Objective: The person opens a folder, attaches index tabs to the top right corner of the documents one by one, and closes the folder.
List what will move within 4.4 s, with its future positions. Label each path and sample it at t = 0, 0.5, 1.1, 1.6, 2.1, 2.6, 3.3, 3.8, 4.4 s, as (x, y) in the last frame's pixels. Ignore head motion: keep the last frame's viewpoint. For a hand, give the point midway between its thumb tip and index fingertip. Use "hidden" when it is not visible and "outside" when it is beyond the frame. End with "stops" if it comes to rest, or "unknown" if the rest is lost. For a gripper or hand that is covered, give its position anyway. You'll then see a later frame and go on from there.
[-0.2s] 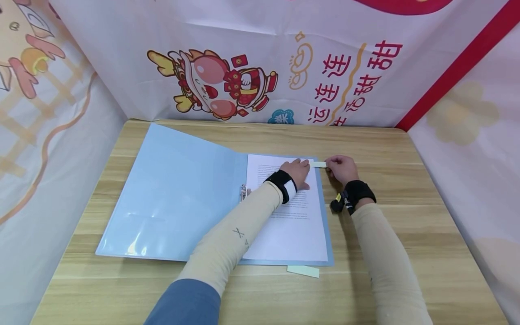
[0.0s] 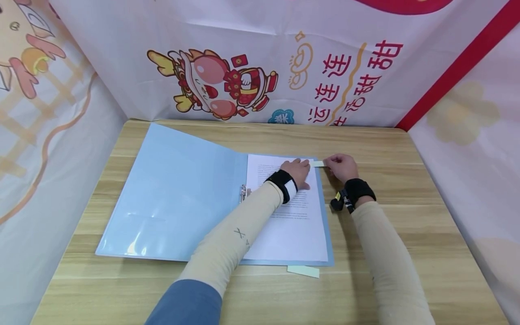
right hand: (322, 162) (313, 163) stops

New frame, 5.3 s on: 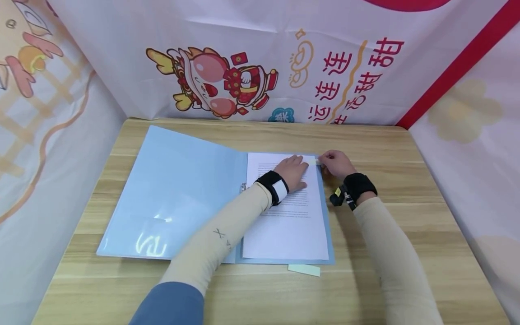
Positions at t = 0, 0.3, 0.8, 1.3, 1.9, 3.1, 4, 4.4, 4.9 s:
left hand: (302, 174) (300, 175) (296, 191) (291, 215) (289, 228) (293, 229) (293, 229) (295, 228) (313, 239)
right hand: (316, 159) (318, 161) (320, 173) (322, 196) (323, 216) (320, 219) stops

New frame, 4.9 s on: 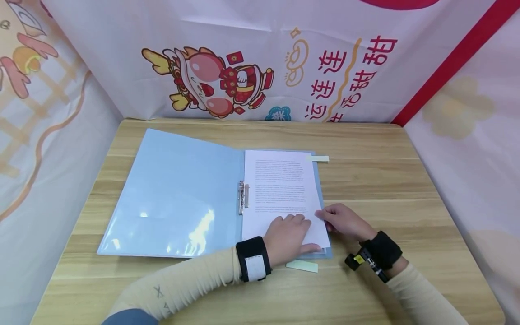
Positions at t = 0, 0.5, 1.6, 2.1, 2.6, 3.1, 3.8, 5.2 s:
printed white paper sheet: (283, 198) (283, 198) (282, 197) (282, 193) (273, 194) (249, 188) (216, 197) (216, 204)
left hand: (310, 236) (314, 238) (307, 223) (290, 210) (254, 208) (221, 212) (178, 220) (181, 239)
right hand: (314, 219) (315, 218) (319, 202) (312, 190) (286, 176) (260, 172) (220, 179) (211, 197)

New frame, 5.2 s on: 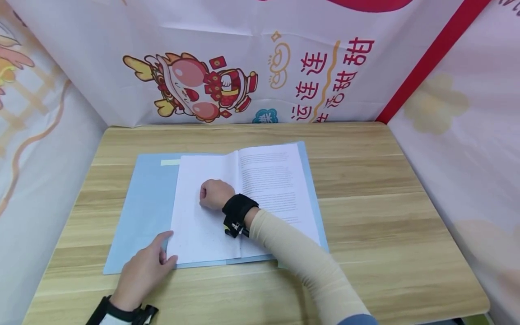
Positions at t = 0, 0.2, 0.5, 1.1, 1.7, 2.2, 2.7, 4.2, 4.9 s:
left hand: (170, 246) (170, 246) (170, 248) (171, 247) (173, 245) (175, 242) (181, 240) (202, 226) (242, 232)
right hand: (200, 201) (199, 202) (199, 201) (199, 201) (199, 201) (197, 202) (198, 199) (235, 202) (277, 230)

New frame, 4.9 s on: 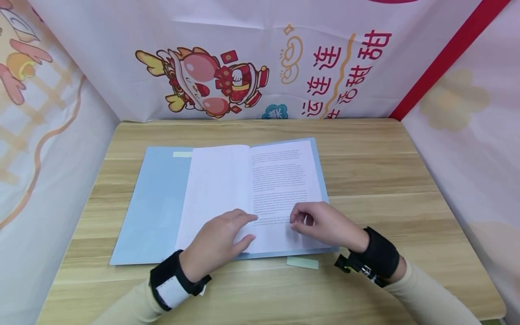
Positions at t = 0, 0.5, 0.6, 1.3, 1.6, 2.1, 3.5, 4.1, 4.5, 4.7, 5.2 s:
pale green index tab: (303, 263) (303, 263) (303, 263) (299, 263) (299, 262) (300, 266) (290, 243) (285, 246) (285, 241) (283, 233) (286, 225)
left hand: (253, 228) (266, 240) (265, 240) (263, 240) (262, 241) (262, 242) (275, 229) (275, 245) (274, 241) (273, 236) (275, 231)
right hand: (288, 227) (308, 259) (310, 263) (306, 269) (306, 267) (307, 269) (295, 242) (291, 240) (288, 235) (292, 230) (286, 239)

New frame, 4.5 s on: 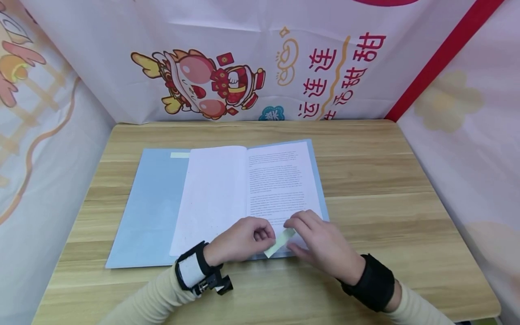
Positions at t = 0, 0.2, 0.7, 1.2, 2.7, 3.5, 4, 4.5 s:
pale green index tab: (279, 243) (278, 235) (280, 227) (282, 227) (279, 237) (281, 231) stops
left hand: (270, 243) (269, 237) (271, 232) (274, 233) (265, 227) (264, 224) stops

